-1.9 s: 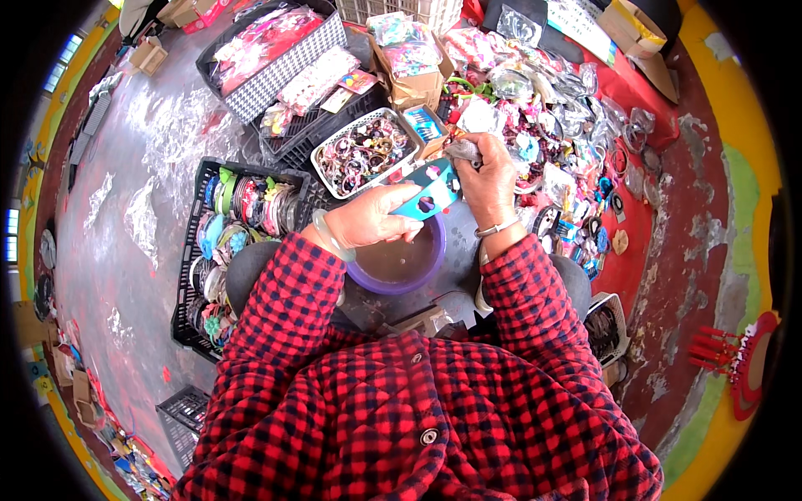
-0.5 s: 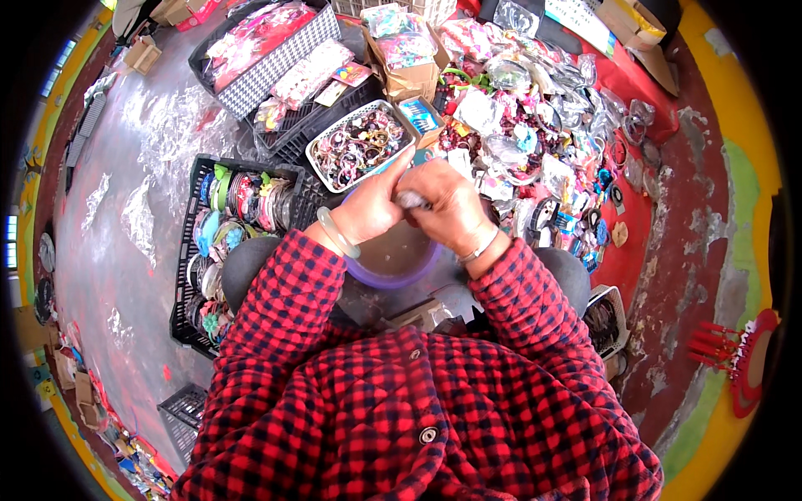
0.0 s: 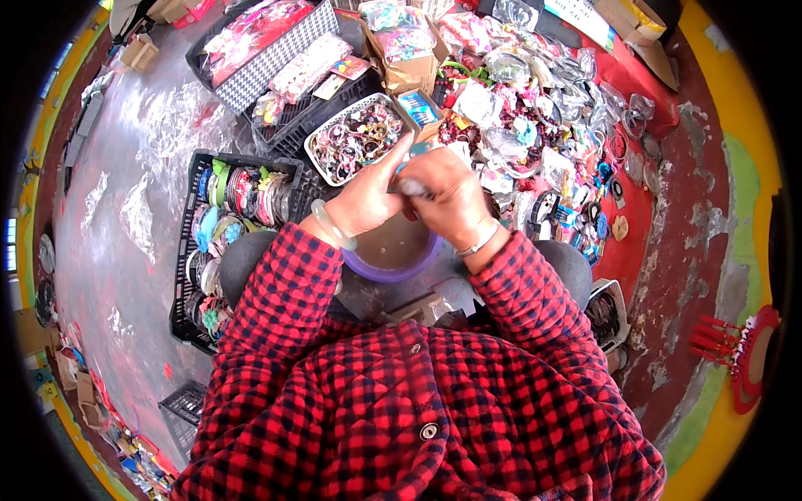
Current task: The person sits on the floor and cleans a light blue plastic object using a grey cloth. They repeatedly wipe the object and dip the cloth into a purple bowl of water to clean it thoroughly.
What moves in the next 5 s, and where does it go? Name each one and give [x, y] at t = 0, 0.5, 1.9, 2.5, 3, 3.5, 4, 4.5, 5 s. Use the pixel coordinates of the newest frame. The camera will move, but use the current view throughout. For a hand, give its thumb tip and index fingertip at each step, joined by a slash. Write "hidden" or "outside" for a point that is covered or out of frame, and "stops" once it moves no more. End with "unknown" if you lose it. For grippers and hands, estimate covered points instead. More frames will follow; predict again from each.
light blue plastic headband: [406, 162] [401, 177] [405, 201] [405, 169] [382, 121] [407, 125] [429, 131] [438, 145] [427, 134]
grey cloth: [412, 188] [422, 175] [486, 159] [439, 187] [448, 160] [423, 175] [442, 169] [464, 160] [436, 169]
left hand: [410, 195]/[410, 130] [404, 201]/[409, 139] [382, 225]/[413, 161] [369, 135]/[369, 116] [373, 131]/[392, 136] [401, 155]/[401, 163] [417, 165]/[431, 156] [432, 185]/[439, 189] [412, 166]/[422, 163]
right hand: [417, 187]/[412, 176] [423, 181]/[419, 167] [479, 155]/[470, 143] [433, 180]/[427, 170] [445, 145]/[438, 140] [419, 166]/[422, 144] [434, 160]/[460, 132] [464, 139]/[474, 120] [427, 163]/[444, 136]

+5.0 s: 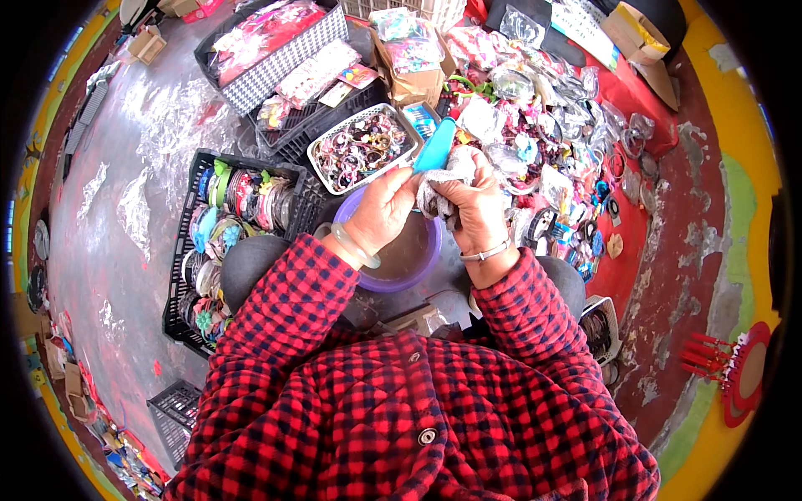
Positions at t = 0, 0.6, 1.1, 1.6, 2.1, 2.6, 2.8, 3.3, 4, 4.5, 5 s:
light blue plastic headband: [435, 150] [438, 162] [441, 169] [445, 188] [430, 163] [426, 153] [432, 155] [427, 151] [431, 160] [440, 177] [432, 158]
grey cloth: [442, 185] [464, 187] [477, 180] [489, 173] [454, 180] [446, 186] [452, 183] [444, 189] [458, 189] [480, 169] [463, 182]
left hand: [419, 181]/[428, 179] [434, 201]/[430, 209] [443, 212]/[433, 217] [439, 223]/[435, 219] [431, 204]/[434, 203] [430, 192]/[443, 170] [431, 204]/[445, 187] [428, 196]/[439, 178] [434, 212]/[437, 210] [437, 219]/[436, 209] [433, 221]/[433, 211]
right hand: [433, 179]/[452, 153] [463, 165]/[473, 140] [482, 157]/[483, 141] [495, 148]/[488, 140] [451, 163]/[460, 143] [438, 180]/[453, 148] [450, 171]/[463, 152] [437, 182]/[453, 145] [462, 160]/[456, 148] [483, 144]/[470, 140] [461, 168]/[457, 149]

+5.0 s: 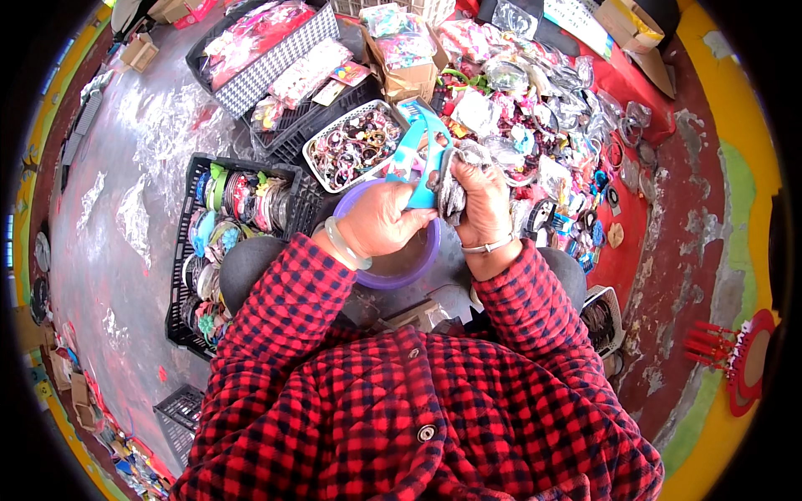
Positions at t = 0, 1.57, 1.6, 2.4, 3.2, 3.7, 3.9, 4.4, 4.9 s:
light blue plastic headband: [425, 153] [404, 148] [406, 149] [421, 143] [438, 157] [415, 136] [426, 139] stops
grey cloth: [456, 175] [436, 176] [437, 177] [440, 177] [462, 171] [440, 177] stops
left hand: [428, 215]/[427, 205] [428, 191]/[436, 152] [428, 192]/[436, 153] [430, 220]/[442, 203] [426, 207]/[426, 198] [408, 173]/[415, 171] [419, 190]/[426, 187] [416, 188]/[423, 182] [413, 186]/[416, 181]
right hand: [454, 161]/[449, 142] [423, 177]/[426, 150] [422, 179]/[427, 151] [427, 171]/[435, 160] [470, 135]/[452, 137] [425, 173]/[435, 132] [448, 162]/[446, 146] [435, 169]/[432, 150] [441, 159]/[437, 145]

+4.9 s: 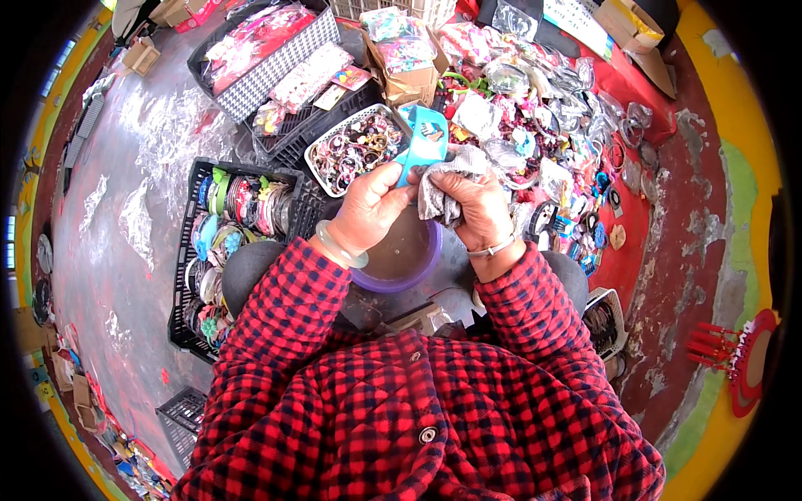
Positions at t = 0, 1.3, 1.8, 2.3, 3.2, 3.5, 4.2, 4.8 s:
light blue plastic headband: [425, 140] [381, 136] [373, 166] [382, 183] [393, 275] [408, 280] [402, 242] [402, 232]
grey cloth: [447, 182] [473, 173] [465, 166] [446, 232] [444, 347] [470, 327] [435, 281] [429, 287]
left hand: [414, 191]/[417, 185] [377, 154]/[385, 150] [357, 147]/[373, 135] [400, 231]/[399, 201] [412, 349]/[426, 341] [408, 332]/[425, 314] [423, 268]/[450, 225] [405, 267]/[408, 230]
right hand: [442, 164]/[438, 149] [469, 152]/[467, 139] [493, 138]/[486, 131] [512, 209]/[448, 189] [447, 332]/[439, 309] [489, 306]/[473, 296] [429, 270]/[428, 256] [438, 277]/[430, 257]

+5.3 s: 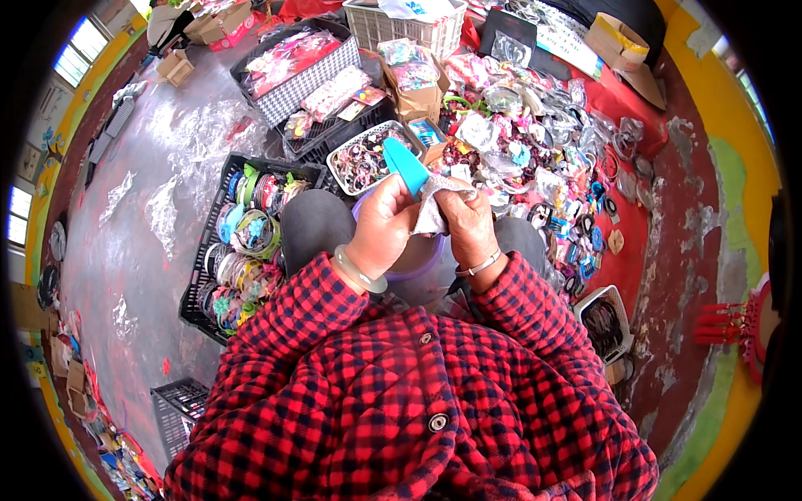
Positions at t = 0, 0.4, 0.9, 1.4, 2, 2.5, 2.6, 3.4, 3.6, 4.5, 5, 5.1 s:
light blue plastic headband: [406, 167] [399, 167] [419, 170] [416, 171] [404, 176] [401, 174] [402, 176] [385, 188] [391, 183] [383, 194] [371, 204] [379, 204]
grey cloth: [434, 204] [420, 211] [426, 212] [427, 216] [431, 218] [429, 215] [436, 208] [416, 239] [417, 223] [425, 230] [459, 209] [446, 217]
left hand: [427, 202]/[427, 191] [411, 192]/[409, 187] [424, 235]/[428, 205] [428, 224]/[430, 210] [403, 203]/[401, 198] [416, 208]/[418, 197] [416, 213]/[417, 204] [372, 177]/[376, 169] [389, 189]/[394, 177] [362, 177]/[370, 168] [345, 171]/[356, 168] [351, 170]/[364, 169]
right hand: [438, 191]/[429, 194] [432, 194]/[423, 195] [438, 192]/[434, 201] [440, 195]/[429, 198] [433, 212]/[421, 182] [431, 204]/[423, 190] [433, 199]/[422, 191] [414, 233]/[402, 222] [418, 207]/[407, 208] [423, 220]/[406, 210] [470, 178]/[445, 172] [444, 189]/[421, 185]

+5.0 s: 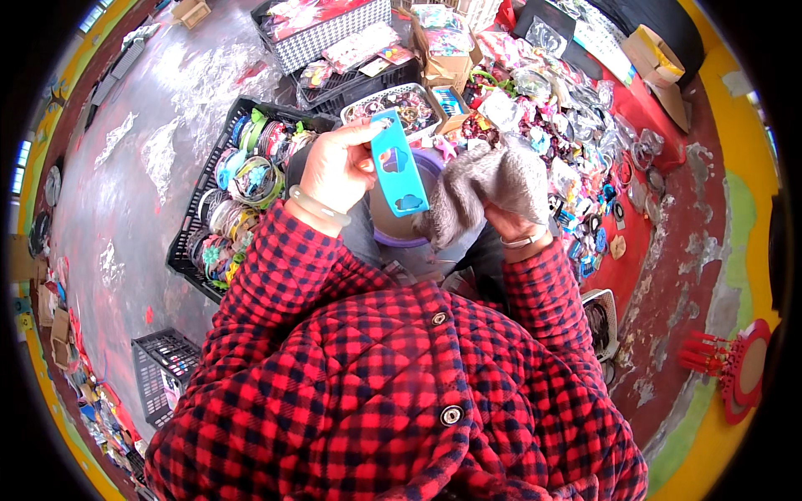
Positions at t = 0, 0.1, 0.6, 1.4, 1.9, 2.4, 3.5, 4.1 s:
light blue plastic headband: [397, 164] [406, 165] [424, 149] [427, 152] [430, 152] [427, 164] [433, 146] [404, 132]
grey cloth: [489, 185] [476, 192] [430, 201] [436, 199] [438, 203] [478, 172] [446, 196] [466, 175]
left hand: [374, 123]/[387, 122] [381, 124]/[395, 124] [413, 139]/[421, 135] [414, 143]/[420, 139] [414, 146]/[422, 141] [400, 134]/[411, 132] [425, 157]/[433, 153] [374, 121]/[391, 123]
right hand: [506, 155]/[480, 143] [479, 161]/[453, 152] [434, 184]/[427, 174] [435, 190]/[426, 176] [438, 192]/[428, 178] [499, 151]/[477, 149] [458, 176]/[444, 167] [524, 141]/[501, 129]

